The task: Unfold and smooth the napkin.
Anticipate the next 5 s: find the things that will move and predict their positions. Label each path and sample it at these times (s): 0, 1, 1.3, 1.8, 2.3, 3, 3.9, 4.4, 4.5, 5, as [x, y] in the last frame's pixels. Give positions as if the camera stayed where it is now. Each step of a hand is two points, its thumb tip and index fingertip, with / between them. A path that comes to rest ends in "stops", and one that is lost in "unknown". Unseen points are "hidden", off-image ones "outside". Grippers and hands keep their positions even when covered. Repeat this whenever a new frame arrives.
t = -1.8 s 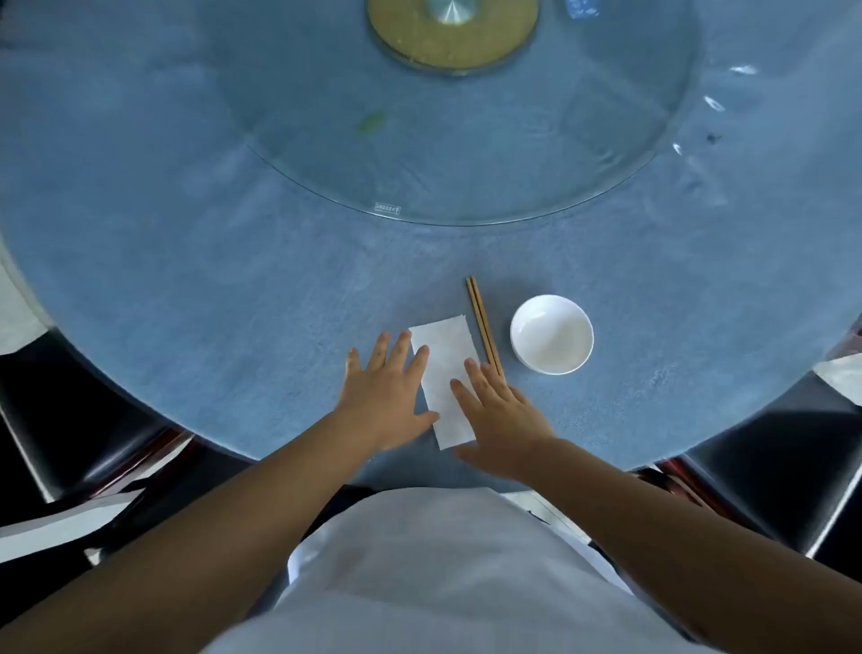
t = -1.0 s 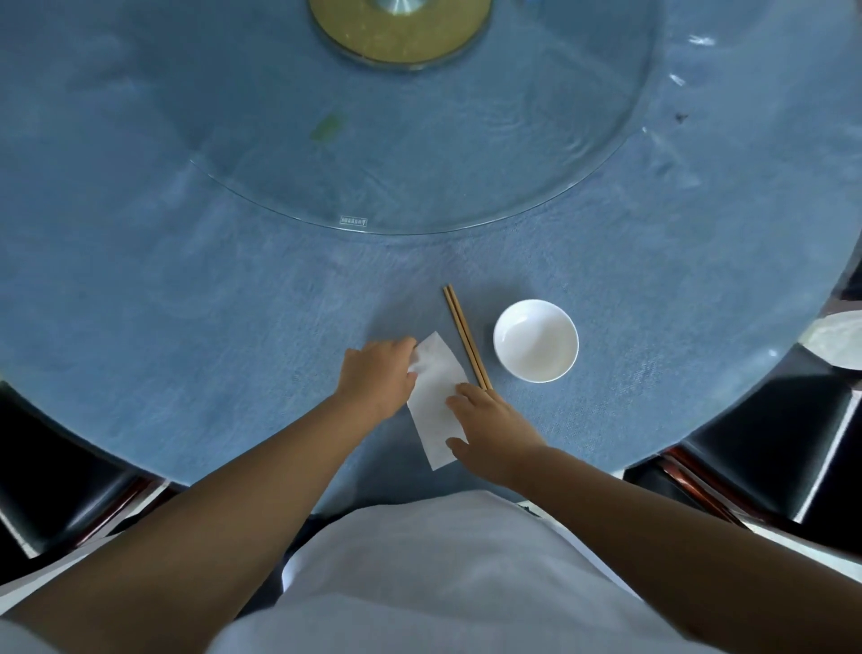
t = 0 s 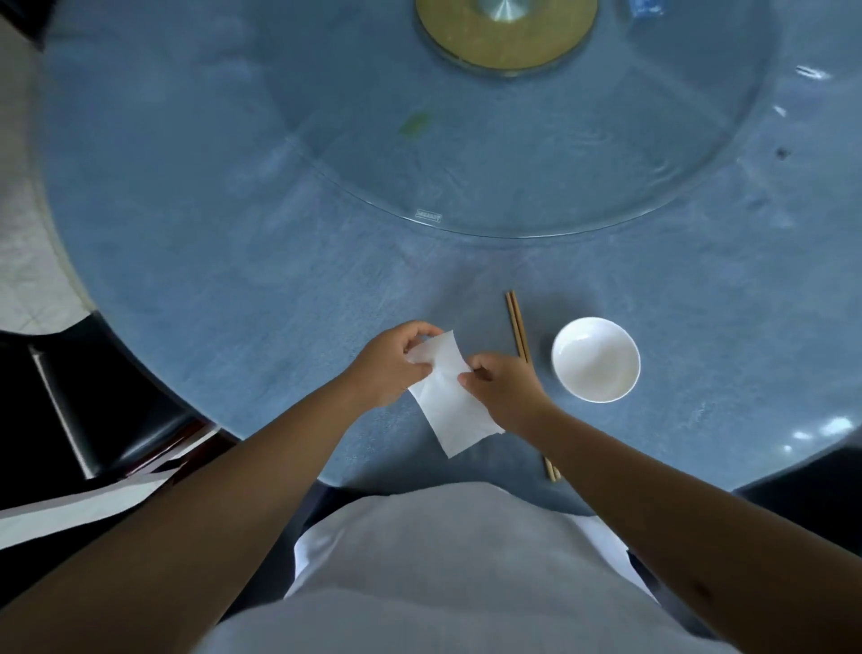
white paper napkin: [448, 395] [446, 419] [439, 400] [421, 382] [403, 375] stops
left hand: [428, 368]/[445, 338] [419, 382]/[432, 379] [387, 392]/[409, 391] [379, 365]/[370, 345] [344, 353]/[344, 349] [349, 335]/[331, 308] [389, 403]/[372, 341] [368, 420]/[339, 338] [368, 435]/[347, 358] [347, 438]/[350, 430]
right hand: [466, 376]/[476, 390] [446, 385]/[451, 411] [466, 379]/[467, 395] [459, 339]/[461, 357] [470, 329]/[470, 347] [451, 312]/[477, 293] [421, 413]/[434, 338] [434, 424]/[456, 347] [441, 438]/[455, 367] [479, 440]/[463, 426]

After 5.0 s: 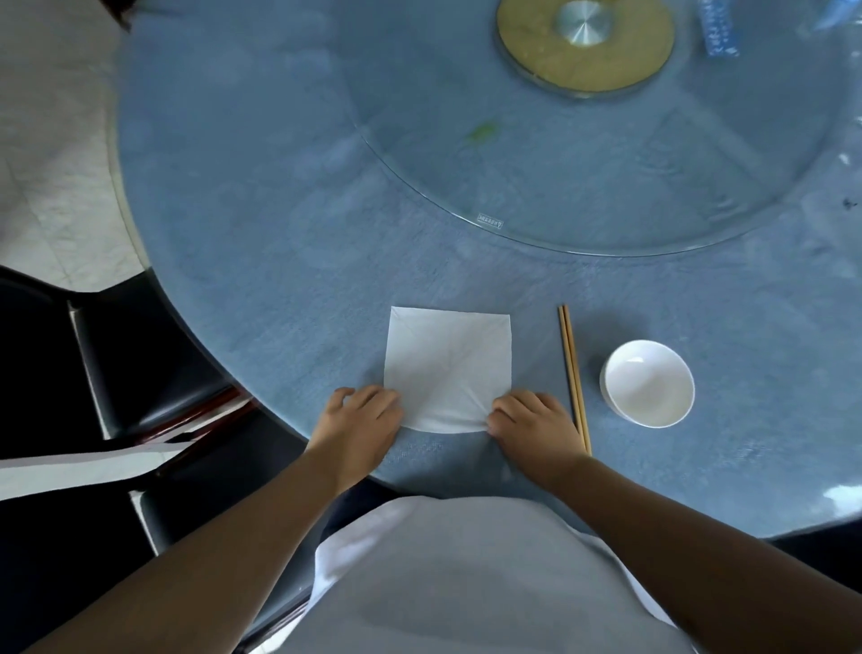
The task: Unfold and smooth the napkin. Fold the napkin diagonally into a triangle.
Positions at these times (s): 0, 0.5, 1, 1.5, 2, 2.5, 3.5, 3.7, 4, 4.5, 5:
white paper napkin: [448, 371] [455, 385] [456, 397] [431, 409] [411, 405] [414, 396] [427, 383] stops
left hand: [385, 430]/[389, 422] [394, 440]/[395, 446] [395, 417]/[400, 418] [368, 388]/[370, 361] [352, 376]/[358, 366] [357, 366]/[356, 376] [385, 384]/[370, 354] [427, 415]/[408, 367] [428, 435]/[399, 357] [421, 480]/[426, 423] [429, 477]/[429, 453]
right hand: [517, 450]/[503, 433] [510, 436]/[511, 440] [501, 462]/[501, 455] [441, 500]/[425, 472] [462, 390]/[476, 382] [475, 374]/[475, 379] [469, 377]/[476, 352] [440, 424]/[441, 375] [463, 420]/[484, 353] [473, 487]/[459, 427] [474, 475]/[470, 421]

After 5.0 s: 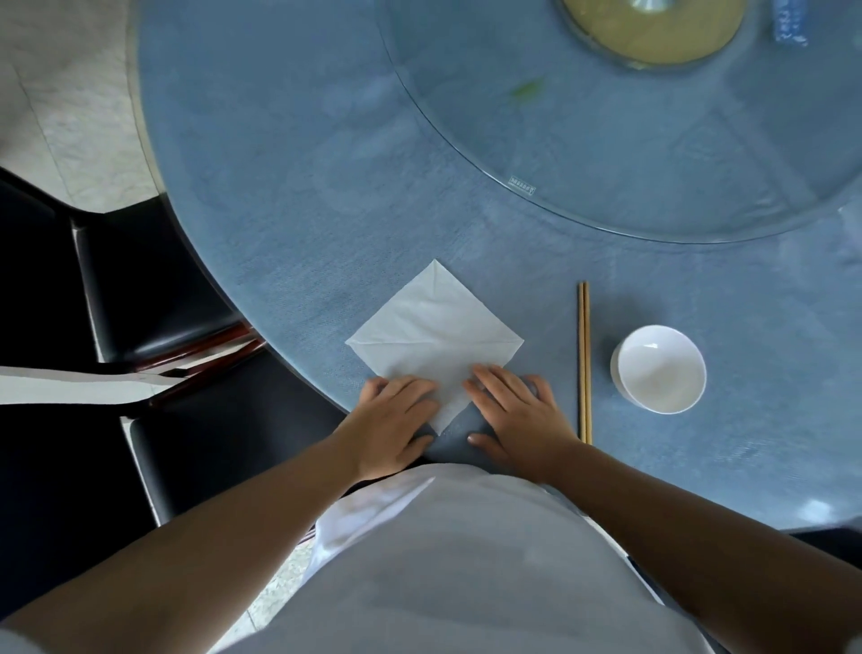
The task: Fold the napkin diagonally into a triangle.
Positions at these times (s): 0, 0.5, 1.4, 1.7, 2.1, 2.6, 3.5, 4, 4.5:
white paper napkin: [436, 342] [437, 344] [437, 373] [436, 369] [434, 366] [437, 365] [453, 363] [447, 364] [444, 364]
left hand: [427, 434]/[429, 411] [442, 415]/[438, 419] [398, 408]/[393, 408] [381, 390]/[378, 394] [368, 383]/[369, 392] [372, 380]/[366, 374] [450, 382]/[441, 324] [437, 378]/[427, 326] [431, 388]/[424, 334]
right hand: [472, 438]/[475, 386] [474, 432]/[474, 384] [471, 384]/[489, 401] [464, 347]/[483, 362] [461, 334]/[474, 350] [483, 329]/[490, 334] [486, 433]/[494, 382] [478, 418]/[495, 367] [476, 422]/[495, 377]

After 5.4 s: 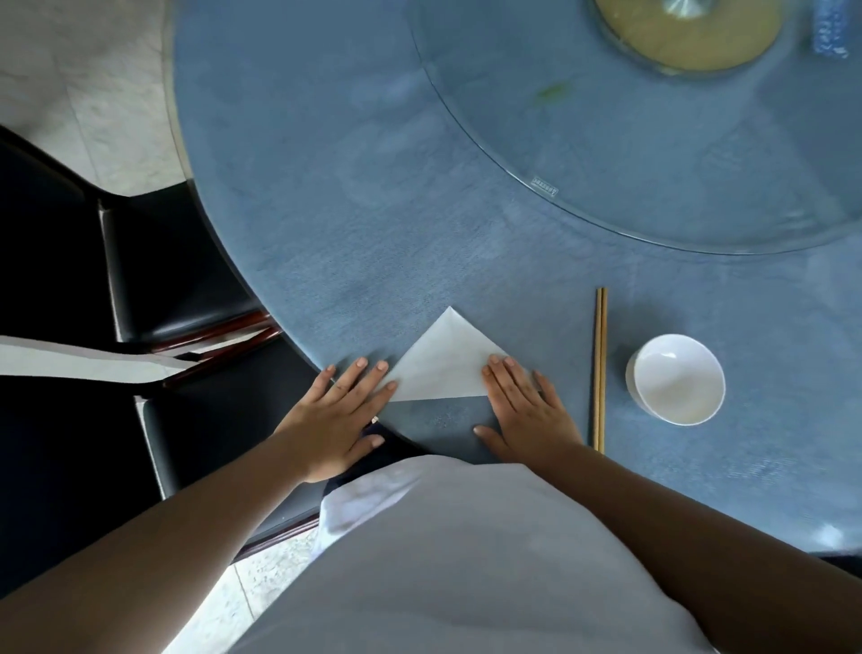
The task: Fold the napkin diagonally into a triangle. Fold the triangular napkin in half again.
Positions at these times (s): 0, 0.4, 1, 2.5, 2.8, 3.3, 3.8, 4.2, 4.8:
white paper napkin: [448, 365] [450, 365] [451, 365] [474, 344] [461, 343] [465, 331] [460, 316] stops
left hand: [379, 434]/[386, 380] [361, 442]/[365, 391] [377, 394]/[362, 412] [437, 309]/[417, 301] [414, 260]/[402, 255] [423, 255]/[419, 257] [437, 288]/[436, 251] [442, 319]/[432, 261] [431, 413]/[445, 363]
right hand: [479, 429]/[494, 377] [497, 422]/[516, 369] [500, 435]/[524, 382] [468, 373]/[467, 313] [462, 374]/[454, 341] [481, 369]/[492, 373] [493, 353]/[500, 331] [493, 365]/[496, 320] [492, 392]/[498, 339]

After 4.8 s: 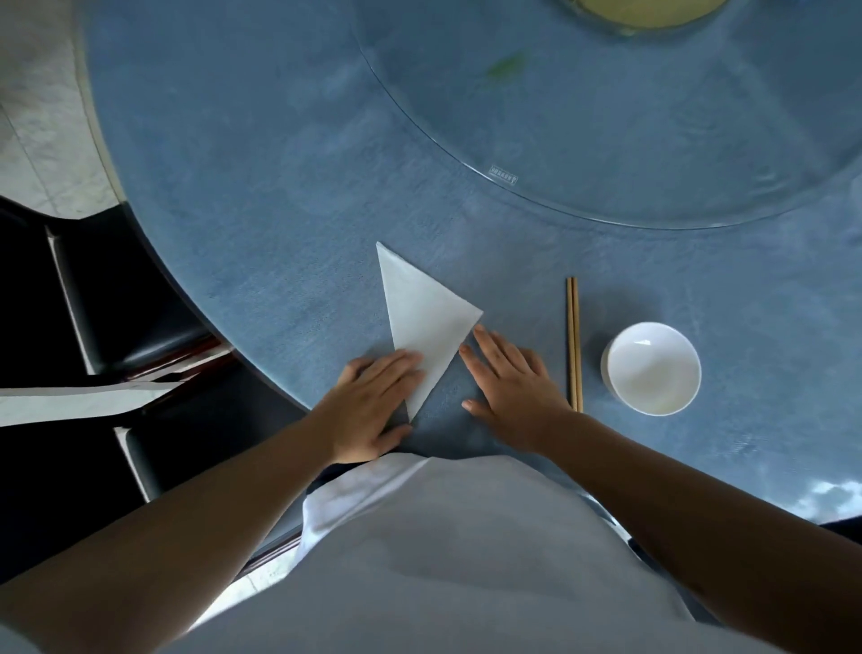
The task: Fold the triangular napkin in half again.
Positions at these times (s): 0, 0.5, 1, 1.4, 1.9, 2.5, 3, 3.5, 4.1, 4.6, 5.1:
white paper napkin: [426, 322] [425, 323] [424, 326] [424, 325] [422, 367] [424, 378] [424, 371] stops
left hand: [406, 426]/[416, 372] [404, 394]/[407, 393] [408, 425]/[403, 417] [410, 411]/[409, 414] [418, 421]/[422, 411] [412, 360]/[412, 373] [396, 312]/[394, 324] [386, 314]/[390, 317] [390, 312]/[387, 320] [381, 310]/[377, 307] [411, 382]/[402, 328]
right hand: [466, 399]/[467, 343] [459, 405]/[456, 354] [459, 402]/[458, 353] [460, 410]/[460, 347] [454, 410]/[452, 409] [450, 408]/[457, 397] [477, 378]/[482, 381] [476, 375]/[482, 378] [485, 377]/[488, 380] [483, 374]/[486, 371] [464, 437]/[460, 381]

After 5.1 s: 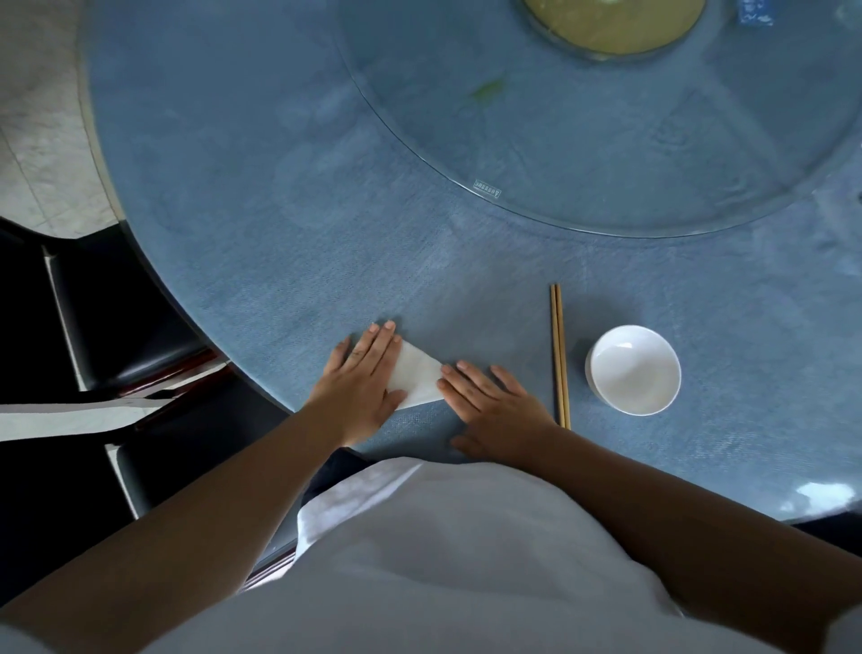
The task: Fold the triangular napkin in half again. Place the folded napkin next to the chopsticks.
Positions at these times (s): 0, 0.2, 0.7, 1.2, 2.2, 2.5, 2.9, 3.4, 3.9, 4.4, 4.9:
white paper napkin: [414, 376] [413, 374] [416, 377] [415, 376] [410, 374] [409, 374] [409, 371] [409, 371] [412, 371] [412, 367] [427, 361]
left hand: [401, 389]/[391, 337] [400, 394]/[391, 335] [407, 409]/[394, 330] [389, 378]/[357, 331] [390, 388]/[394, 405] [387, 398]/[388, 404] [404, 397]/[405, 399] [400, 399]/[401, 398] [406, 397]/[404, 394] [411, 383]/[406, 383] [417, 381]/[422, 361]
right hand: [454, 442]/[449, 387] [462, 444]/[463, 385] [476, 451]/[490, 390] [477, 435]/[482, 377] [461, 435]/[449, 388] [465, 436]/[450, 389] [467, 436]/[449, 389] [467, 436]/[449, 389] [465, 438]/[450, 389] [465, 434]/[452, 383] [442, 361]/[449, 331]

